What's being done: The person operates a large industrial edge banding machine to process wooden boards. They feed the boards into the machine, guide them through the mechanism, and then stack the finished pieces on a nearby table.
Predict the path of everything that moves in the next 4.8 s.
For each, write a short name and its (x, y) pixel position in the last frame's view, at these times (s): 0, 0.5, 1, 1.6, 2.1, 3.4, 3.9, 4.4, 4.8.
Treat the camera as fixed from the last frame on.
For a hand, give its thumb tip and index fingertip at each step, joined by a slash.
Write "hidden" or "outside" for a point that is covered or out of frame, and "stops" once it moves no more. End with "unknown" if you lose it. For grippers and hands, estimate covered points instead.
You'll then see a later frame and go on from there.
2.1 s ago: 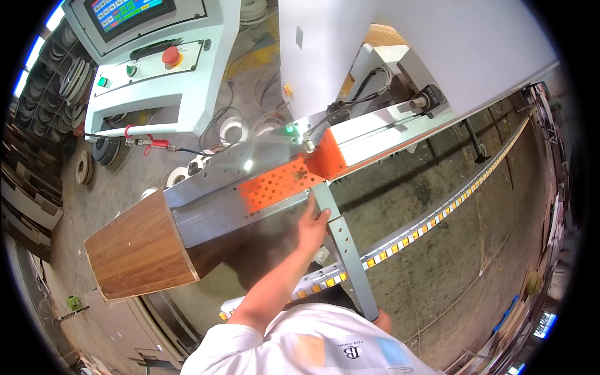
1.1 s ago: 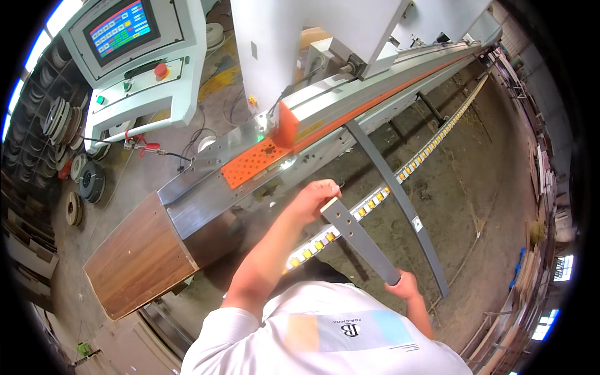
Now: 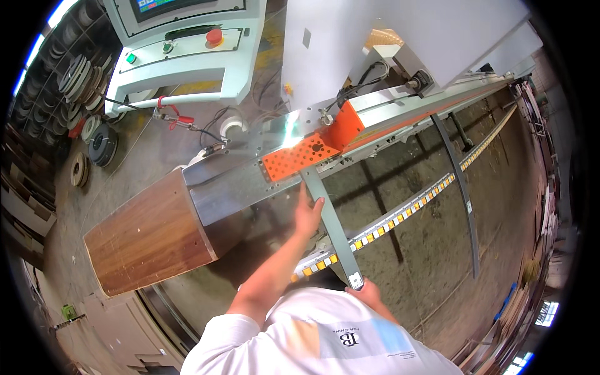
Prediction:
shorter narrow grey board with holes: (334, 228) (338, 223) (366, 209) (404, 186) (475, 84) stops
metal cart stacked with brown panels: (127, 333) (127, 333) (127, 333) (127, 333) (127, 333) (150, 367) (144, 367) outside outside
left hand: (321, 199)/(301, 181) (324, 194)/(306, 180) (355, 178)/(338, 164) (369, 251)/(367, 245) (312, 335)/(309, 329) outside outside outside outside
right hand: (348, 290)/(357, 284) (353, 284)/(359, 277) (378, 267)/(384, 261) (411, 232)/(418, 224) (340, 288)/(339, 281) outside outside outside outside

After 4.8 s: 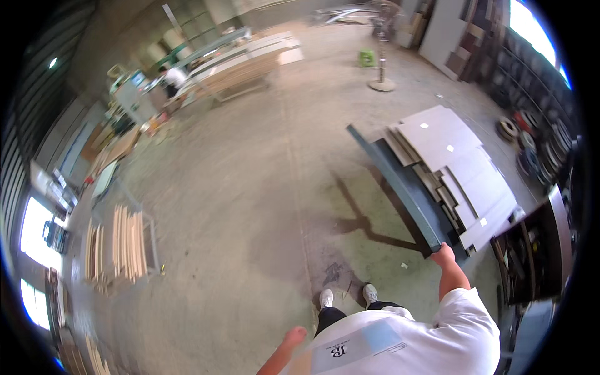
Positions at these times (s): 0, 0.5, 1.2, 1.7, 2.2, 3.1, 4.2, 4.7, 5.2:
metal cart stacked with brown panels: (448, 178) (444, 154) (457, 182) (475, 240) (467, 351) hidden hidden hidden hidden
left hand: (306, 331)/(305, 330) (356, 211)/(358, 207) (385, 184)/(374, 180) (411, 268)/(400, 264) outside outside unknown
right hand: (433, 256)/(441, 249) (427, 280)/(437, 275) (300, 349)/(299, 348) (248, 367)/(248, 365) (239, 374)/(240, 370) outside unknown

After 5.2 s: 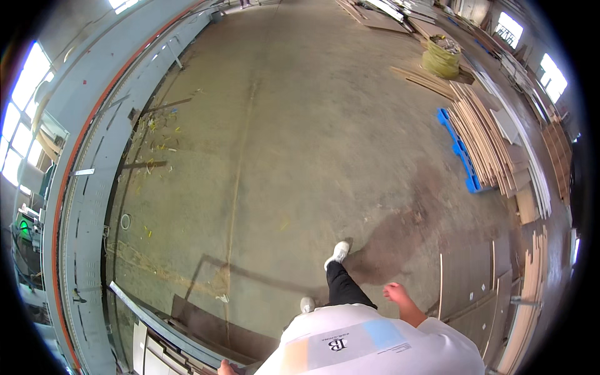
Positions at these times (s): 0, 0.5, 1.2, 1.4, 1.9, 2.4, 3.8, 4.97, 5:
metal cart stacked with brown panels: (161, 358) (165, 305) (186, 198) (195, 161) (210, 98) (232, 51) (264, 3) outside outside
left hand: (224, 357)/(232, 361) (225, 290)/(227, 294) (239, 178)/(239, 182) (241, 148)/(240, 152) (259, 100)/(257, 104) (272, 63)/(278, 64) (293, 16)/(294, 19) (299, 3)/(300, 6) (299, 3)/(300, 6)
right hand: (384, 286)/(384, 287) (377, 193)/(378, 195) (376, 118)/(376, 122) (364, 111)/(365, 116) (351, 63)/(351, 66) (350, 55)/(352, 58) (351, 21)/(350, 23) (346, 8)/(347, 10) (347, 8)/(348, 9)

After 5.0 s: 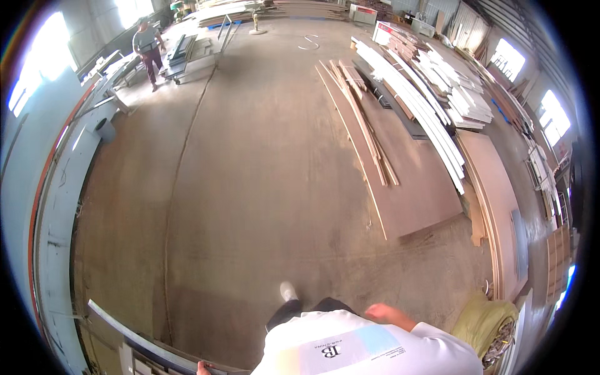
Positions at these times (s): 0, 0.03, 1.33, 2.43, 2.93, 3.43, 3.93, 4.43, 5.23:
metal cart stacked with brown panels: (136, 361) (134, 356) (162, 177) (207, 92) (202, 80) (217, 59) (228, 40) (228, 36) (244, 26)
left hand: (200, 364)/(208, 363) (200, 358)/(207, 358) (217, 174)/(222, 180) (253, 96)/(252, 102) (227, 82)/(225, 86) (236, 64)/(233, 68) (231, 46)/(230, 49) (231, 41)/(227, 45) (245, 31)/(245, 36)
right hand: (365, 308)/(366, 311) (368, 307)/(370, 310) (338, 142)/(338, 145) (309, 63)/(310, 65) (304, 54)/(304, 56) (295, 46)/(296, 48) (290, 35)/(291, 36) (278, 28)/(279, 29) (265, 24)/(265, 25)

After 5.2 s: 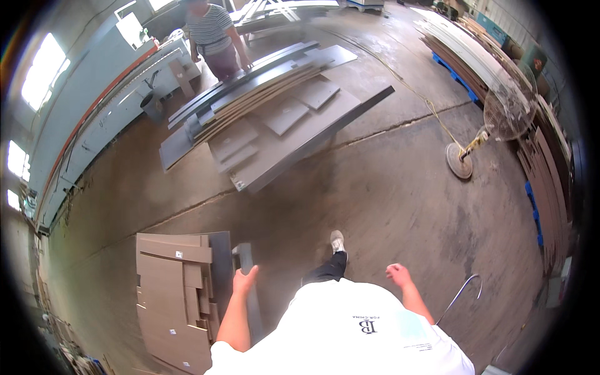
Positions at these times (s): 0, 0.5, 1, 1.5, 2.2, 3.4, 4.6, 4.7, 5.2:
metal cart stacked with brown panels: (176, 298) (221, 278) (290, 274) (338, 278) (382, 245) (397, 263) (414, 250) (416, 248) (342, 195)
metal cart with grey and brown boards: (270, 112) (270, 112) (270, 112) (270, 112) (322, 85) (309, 92) (310, 86) (311, 85) (303, 79)
left hand: (254, 268)/(246, 272) (305, 240)/(308, 252) (366, 235)/(364, 250) (410, 226)/(405, 239) (445, 229)/(441, 238) (417, 218)/(416, 219) (406, 208)/(404, 210) (405, 207)/(403, 209) (399, 210)/(397, 213)
right hand: (388, 268)/(386, 269) (418, 243)/(417, 244) (424, 166)/(424, 168) (400, 150)/(398, 151) (371, 123)/(366, 122) (356, 117)/(353, 118) (358, 121)/(356, 118) (358, 120)/(353, 116) (362, 123)/(358, 120)

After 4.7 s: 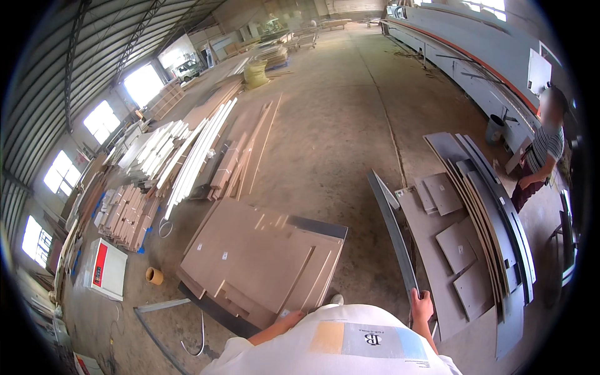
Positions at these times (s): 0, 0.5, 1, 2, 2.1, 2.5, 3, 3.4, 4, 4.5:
metal cart stacked with brown panels: (262, 265) (344, 232) stops
metal cart with grey and brown boards: (464, 240) (470, 232) (470, 224) (472, 220) (472, 221) (471, 219) (473, 222) stops
left hand: (305, 316)/(306, 317) (307, 308)/(306, 308) (344, 252)/(345, 253) (394, 208)/(390, 208) stops
right hand: (415, 291)/(423, 294) (409, 292)/(416, 297) (410, 296)/(417, 303) (408, 297)/(415, 309) stops

